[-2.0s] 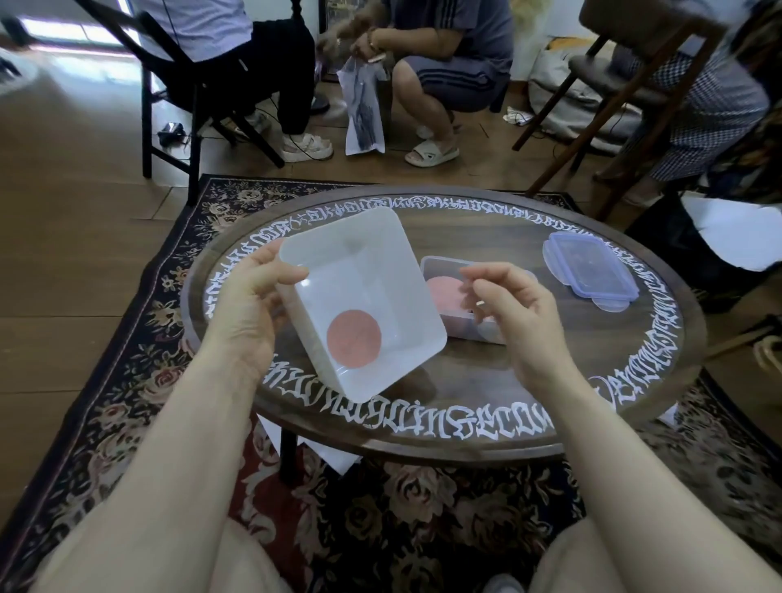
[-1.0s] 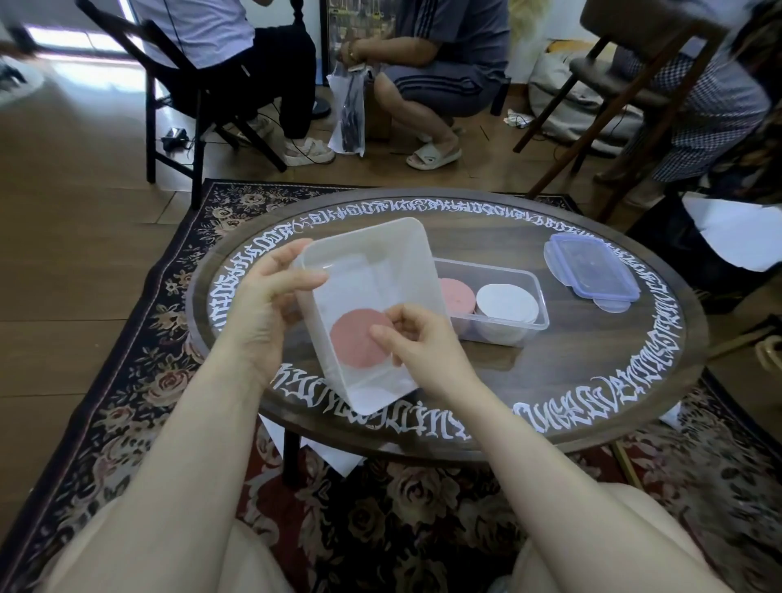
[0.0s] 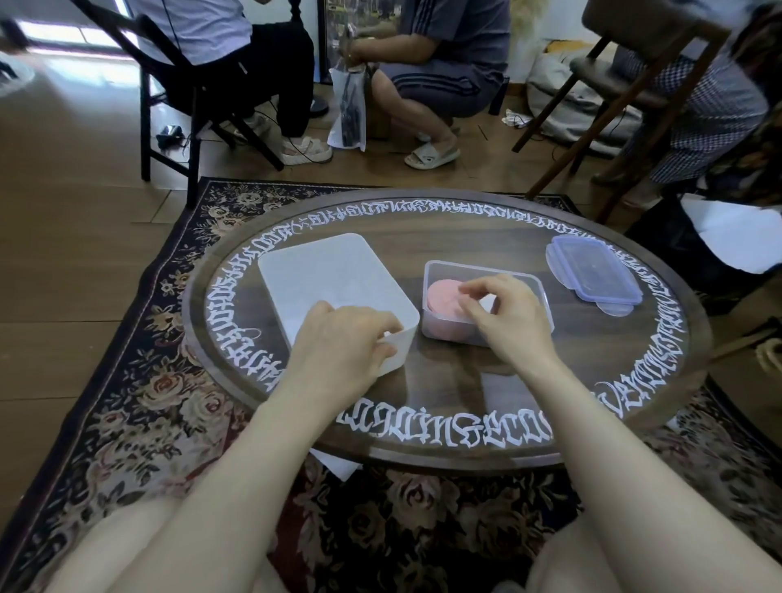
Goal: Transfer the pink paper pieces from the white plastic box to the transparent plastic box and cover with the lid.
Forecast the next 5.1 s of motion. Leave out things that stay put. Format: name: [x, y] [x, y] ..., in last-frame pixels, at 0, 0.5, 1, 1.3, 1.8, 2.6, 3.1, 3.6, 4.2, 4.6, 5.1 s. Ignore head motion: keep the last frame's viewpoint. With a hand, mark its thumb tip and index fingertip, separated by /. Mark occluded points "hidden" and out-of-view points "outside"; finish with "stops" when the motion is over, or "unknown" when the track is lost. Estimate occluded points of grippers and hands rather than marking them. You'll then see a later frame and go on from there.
white plastic box: [338, 300] [264, 261] stops
transparent plastic box: [483, 303] [479, 304] [474, 303] [477, 293] [464, 306] [455, 310] [453, 314] [462, 307] [460, 307] [459, 316] [461, 320]
clear lid with purple rim: [595, 271] [595, 271] [595, 271] [595, 271] [595, 271] [595, 271] [595, 271] [595, 271] [586, 281] [590, 336] [600, 331]
left hand: [401, 332]/[403, 316] [261, 283]/[286, 281] [433, 370]/[437, 329] [434, 336]/[437, 328] [445, 347]/[437, 295] [449, 354]/[447, 283] [450, 356]/[447, 286] [454, 350]/[448, 267] [426, 354]/[408, 268] [426, 359]/[415, 277] [428, 360]/[422, 274]
right hand: [463, 298]/[458, 291] [465, 322]/[464, 320] [583, 308]/[601, 285] [577, 323]/[589, 304] [522, 302]/[517, 287] [442, 337]/[449, 307] [448, 336]/[457, 316] [516, 283]/[517, 268] [571, 336]/[580, 306] [601, 390]/[614, 346] [603, 368]/[635, 326]

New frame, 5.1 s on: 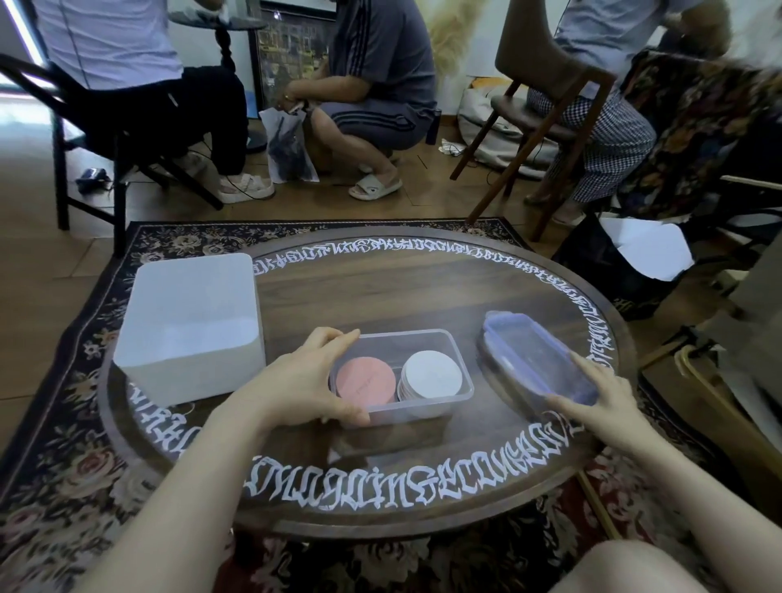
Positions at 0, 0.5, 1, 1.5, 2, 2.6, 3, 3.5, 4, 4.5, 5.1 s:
round pink paper piece: [365, 381] [365, 381] [365, 381] [365, 381] [365, 381] [365, 381] [365, 381] [365, 352] [366, 357] [367, 366] [399, 349]
transparent plastic box: [400, 377] [394, 384] [394, 384] [395, 378] [404, 381] [402, 378] [406, 377] [391, 389] [396, 388] [401, 387] [417, 351]
clear lid with purple rim: [538, 358] [408, 374] [392, 363] [398, 363] [406, 366] [403, 365] [407, 364] [393, 381] [397, 379] [402, 380] [415, 341]
left hand: [373, 418]/[362, 325] [342, 322]/[344, 353] [332, 343]/[324, 355] [341, 342]/[326, 351] [352, 343]/[337, 355] [349, 352]/[326, 394] [371, 368]/[350, 396] [328, 335]/[327, 347] [395, 380]/[366, 430] [381, 413]/[374, 339] [388, 375]/[382, 326]
right hand: [543, 396]/[567, 350] [468, 426]/[456, 324] [460, 345]/[461, 329] [465, 356]/[462, 339] [472, 359]/[463, 335] [464, 353]/[457, 356] [461, 361]/[454, 350] [421, 377]/[417, 367] [419, 370]/[415, 369] [408, 453]/[417, 365] [445, 377]/[440, 334]

